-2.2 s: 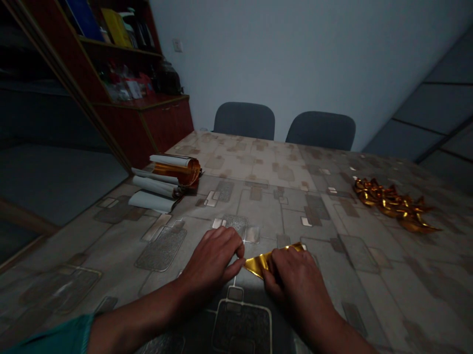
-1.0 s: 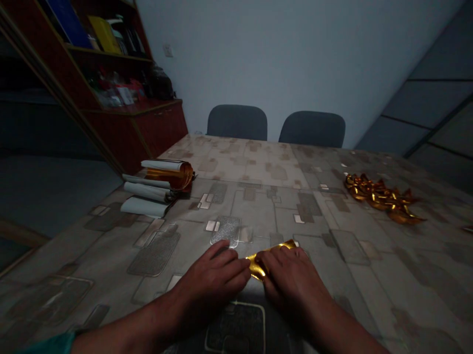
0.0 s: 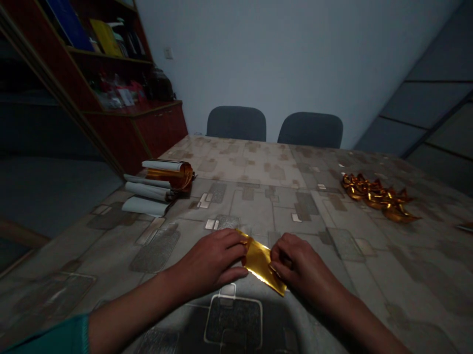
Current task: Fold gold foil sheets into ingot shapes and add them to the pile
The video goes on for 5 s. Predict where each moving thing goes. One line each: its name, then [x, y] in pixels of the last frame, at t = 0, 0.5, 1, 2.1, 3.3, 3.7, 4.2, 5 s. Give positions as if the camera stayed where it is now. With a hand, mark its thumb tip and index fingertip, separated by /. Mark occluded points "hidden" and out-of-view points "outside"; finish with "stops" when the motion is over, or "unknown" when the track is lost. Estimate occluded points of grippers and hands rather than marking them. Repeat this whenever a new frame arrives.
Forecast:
gold foil sheet: [260, 262] [260, 260] [256, 260] [246, 272] [243, 268] [246, 265] stops
left hand: [249, 271]/[248, 258] [247, 251]/[250, 250] [252, 280]/[256, 249] [246, 274]/[249, 264] [235, 322]/[237, 303] [230, 288]/[232, 290] [224, 283]/[225, 293] [225, 278]/[231, 288]
right hand: [277, 263]/[275, 264] [276, 260]/[280, 267] [276, 245]/[267, 254] [258, 268]/[244, 261] [247, 289]/[246, 289] [252, 279]/[255, 286] [251, 273]/[256, 281] [250, 268]/[254, 276]

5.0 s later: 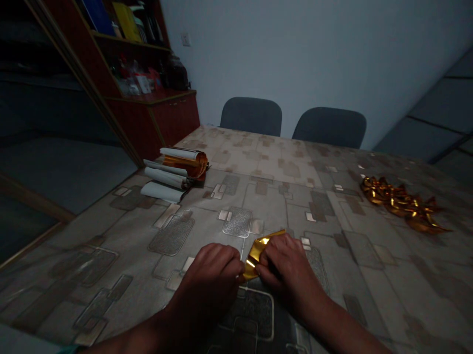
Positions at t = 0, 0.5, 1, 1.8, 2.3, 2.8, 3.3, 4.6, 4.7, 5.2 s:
gold foil sheet: [256, 256] [257, 255] [257, 254] [265, 252] [262, 249] [262, 253] stops
left hand: [238, 268]/[242, 278] [240, 289]/[255, 291] unknown
right hand: [261, 261]/[266, 269] [259, 263]/[265, 265] [260, 267]/[261, 258] [278, 258]/[278, 263] [269, 263]/[273, 262] [275, 258]/[271, 225] [270, 260]/[261, 248] [265, 287]/[257, 289] [265, 285]/[258, 288] [272, 279]/[269, 283]

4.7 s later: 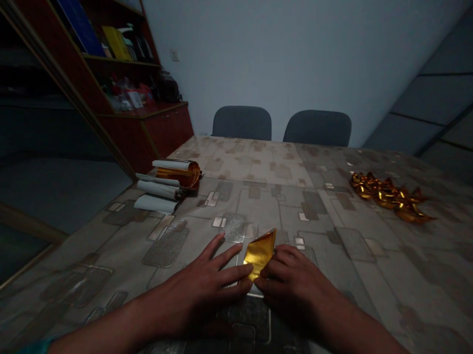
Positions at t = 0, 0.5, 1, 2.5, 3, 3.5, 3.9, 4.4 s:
gold foil sheet: [259, 255] [258, 257] [265, 260] [260, 254] [262, 261] [259, 265] stops
left hand: [229, 330]/[257, 287] [211, 340]/[251, 288] [252, 274]/[252, 278] [248, 260]/[244, 265] [251, 263]/[252, 269] [243, 264]/[247, 270] [235, 272]/[241, 279] [245, 275]/[242, 285]
right hand: [262, 288]/[255, 293] [269, 282]/[266, 286] [274, 241]/[273, 243] [279, 252]/[280, 262] [274, 255]/[275, 266] [274, 270]/[273, 275] [268, 277]/[270, 280] [266, 270]/[270, 280]

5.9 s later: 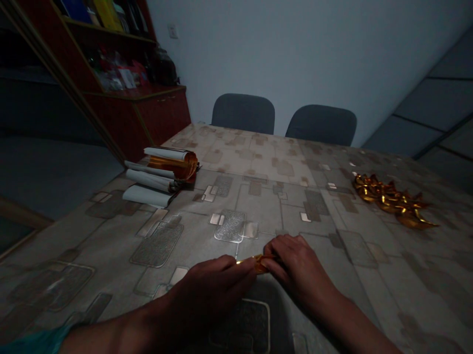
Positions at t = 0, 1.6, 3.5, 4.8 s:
left hand: [244, 281]/[257, 275] [239, 271]/[253, 269] [239, 277]/[263, 267] [219, 288]/[243, 271]
right hand: [263, 261]/[269, 262] [262, 262]/[261, 259] [275, 287]/[260, 265] [281, 298]/[264, 275]

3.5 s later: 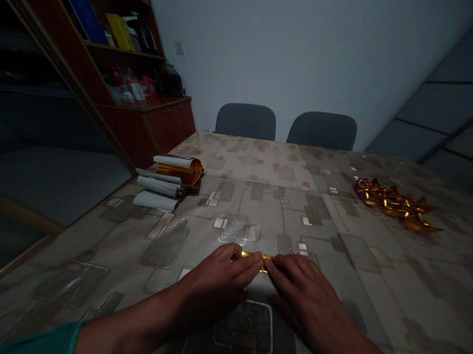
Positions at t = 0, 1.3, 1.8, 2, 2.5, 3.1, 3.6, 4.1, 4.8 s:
left hand: [242, 279]/[266, 270] [223, 290]/[246, 273] [242, 290]/[248, 271] [238, 290]/[244, 271] [244, 297]/[259, 263] [247, 259]/[248, 258] [245, 258]/[246, 260] [255, 269]/[259, 276] [258, 257]/[255, 261]
right hand: [277, 290]/[263, 267] [283, 300]/[266, 277] [270, 300]/[259, 270] [275, 300]/[260, 270] [268, 299]/[262, 264] [272, 266]/[266, 266] [263, 260]/[259, 256] [262, 270]/[266, 280] [265, 263]/[272, 272]

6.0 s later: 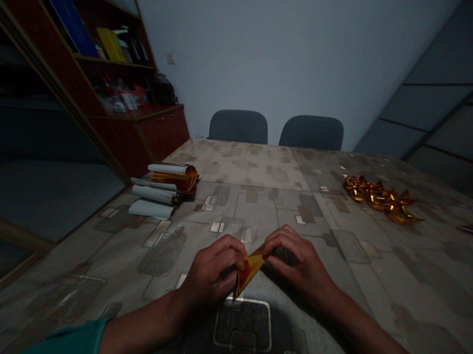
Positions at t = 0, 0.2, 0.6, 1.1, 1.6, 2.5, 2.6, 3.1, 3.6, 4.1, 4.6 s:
gold foil sheet: [250, 268] [250, 253] [252, 260] [263, 269] [275, 290] [282, 310] [281, 307] [275, 305] [272, 310] [270, 307] [267, 300]
left hand: [244, 264]/[243, 276] [251, 261]/[247, 256] [256, 259]/[249, 256] [252, 256]/[242, 246] [243, 258]/[258, 265] [262, 293]/[258, 295] [261, 294]/[255, 290] [264, 304]/[246, 292] [262, 304]/[248, 289] [263, 296]/[248, 285] [263, 278]/[250, 280]
right hand: [265, 255]/[265, 261] [262, 260]/[264, 262] [258, 269]/[263, 264] [262, 267]/[267, 259] [281, 297]/[276, 280] [276, 310]/[271, 290] [277, 307]/[272, 290] [270, 297]/[264, 284] [265, 304]/[261, 286] [259, 304]/[259, 285] [258, 296]/[262, 280]

